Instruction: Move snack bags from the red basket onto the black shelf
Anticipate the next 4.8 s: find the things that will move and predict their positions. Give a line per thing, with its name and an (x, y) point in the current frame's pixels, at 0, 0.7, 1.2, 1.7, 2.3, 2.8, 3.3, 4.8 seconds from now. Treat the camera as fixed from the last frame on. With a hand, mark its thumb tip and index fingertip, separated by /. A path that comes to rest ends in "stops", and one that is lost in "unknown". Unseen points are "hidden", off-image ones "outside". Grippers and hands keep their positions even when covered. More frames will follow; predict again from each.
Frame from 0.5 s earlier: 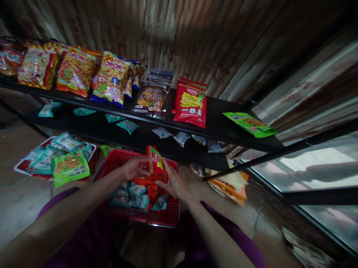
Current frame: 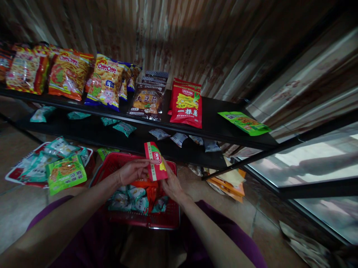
red snack bag with yellow sticks pictured: (157, 162) (157, 175) (158, 176) (158, 171) (159, 172) (158, 176) (165, 170) (155, 160)
left hand: (149, 164)/(158, 162) (136, 149)/(140, 140) (151, 155)/(149, 158) (149, 150)/(150, 155) (153, 152)/(152, 157) (151, 149)/(151, 153) (158, 166)/(158, 167) (147, 157)/(145, 159)
right hand: (160, 176)/(162, 157) (166, 168)/(160, 170) (166, 166)/(161, 170) (168, 160)/(163, 162) (171, 158)/(168, 158) (169, 158)/(167, 158) (174, 156)/(173, 158) (168, 166)/(168, 165)

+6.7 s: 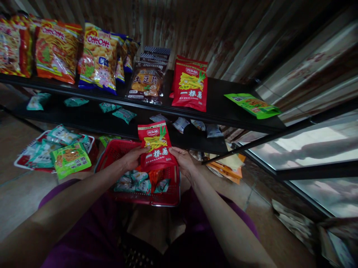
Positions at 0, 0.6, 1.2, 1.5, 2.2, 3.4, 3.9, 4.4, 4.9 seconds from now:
red snack bag with yellow sticks pictured: (156, 145) (148, 139) (148, 142) (152, 146) (148, 153) (153, 147) (153, 147) (154, 149) (160, 163)
left hand: (152, 148)/(153, 147) (148, 146)/(146, 140) (147, 149)/(148, 143) (140, 137)/(141, 135) (135, 129)/(134, 135) (138, 129)/(148, 135) (144, 137)/(151, 137) (144, 138)/(150, 138) (153, 149)/(158, 150)
right hand: (169, 148)/(167, 148) (166, 152)/(169, 154) (171, 151)/(172, 153) (174, 151)/(176, 153) (174, 154)/(173, 158) (165, 171)/(158, 163) (154, 175)/(149, 174) (148, 182)/(146, 177) (179, 144)/(174, 145)

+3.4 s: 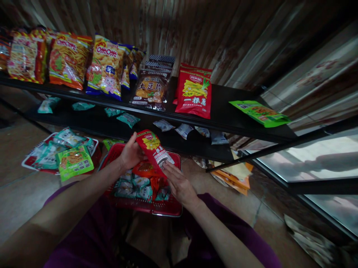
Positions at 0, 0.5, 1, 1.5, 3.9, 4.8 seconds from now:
red snack bag with yellow sticks pictured: (156, 153) (156, 153) (156, 155) (161, 169) (165, 158) (162, 151)
left hand: (140, 134)/(151, 140) (147, 143)/(153, 142) (147, 144)/(153, 144) (155, 155)/(161, 156) (153, 158)/(155, 155) (157, 165)/(160, 158)
right hand: (167, 178)/(160, 170) (155, 183)/(151, 181) (149, 189)/(147, 184) (182, 151)/(177, 152) (176, 157)/(175, 156) (174, 160)/(173, 155)

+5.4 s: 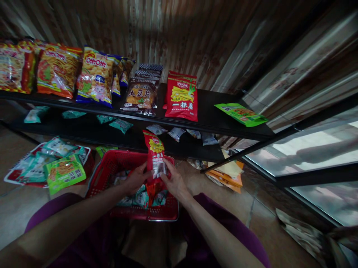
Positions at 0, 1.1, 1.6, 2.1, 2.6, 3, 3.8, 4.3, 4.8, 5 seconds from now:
red snack bag with yellow sticks pictured: (156, 156) (160, 162) (156, 165) (156, 157) (159, 154) (161, 164) (175, 159) (189, 110) (189, 112) (193, 120)
left hand: (157, 171)/(158, 161) (153, 169)/(155, 167) (153, 172)/(153, 169) (151, 166)/(152, 163) (153, 163)/(154, 160) (151, 161)/(152, 165) (164, 154)/(166, 156) (180, 97)/(176, 106) (179, 99)/(177, 107) (184, 114)/(183, 119)
right hand: (162, 173)/(163, 158) (170, 171)/(170, 164) unknown

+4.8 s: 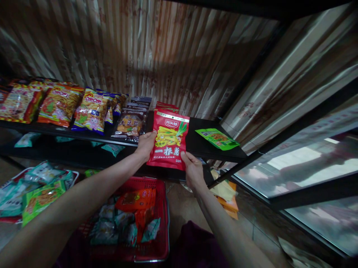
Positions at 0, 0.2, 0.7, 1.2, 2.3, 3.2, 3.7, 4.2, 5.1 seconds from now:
red snack bag with yellow sticks pictured: (168, 140) (172, 146) (172, 134) (169, 123) (166, 128) stops
left hand: (159, 130)/(158, 136) (164, 142)/(163, 146) (162, 130)/(163, 136) (160, 121)/(161, 125) (157, 124)/(157, 125) (173, 129)/(166, 121) (173, 136)/(166, 123) (173, 137)/(164, 123) (172, 135)/(159, 122)
right hand: (180, 152)/(178, 151) (184, 159)/(181, 160) (185, 145)/(182, 147) (181, 133)/(178, 135) (178, 134)/(176, 138) (178, 136)/(177, 139) (179, 132)/(179, 131) (160, 118)/(161, 115) unknown

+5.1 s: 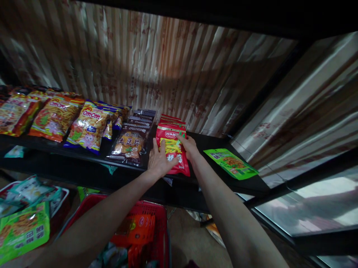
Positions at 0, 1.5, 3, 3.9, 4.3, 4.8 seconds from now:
left hand: (177, 159)/(162, 140) (176, 151)/(164, 136) (174, 152)/(165, 138) (169, 148)/(162, 137) stops

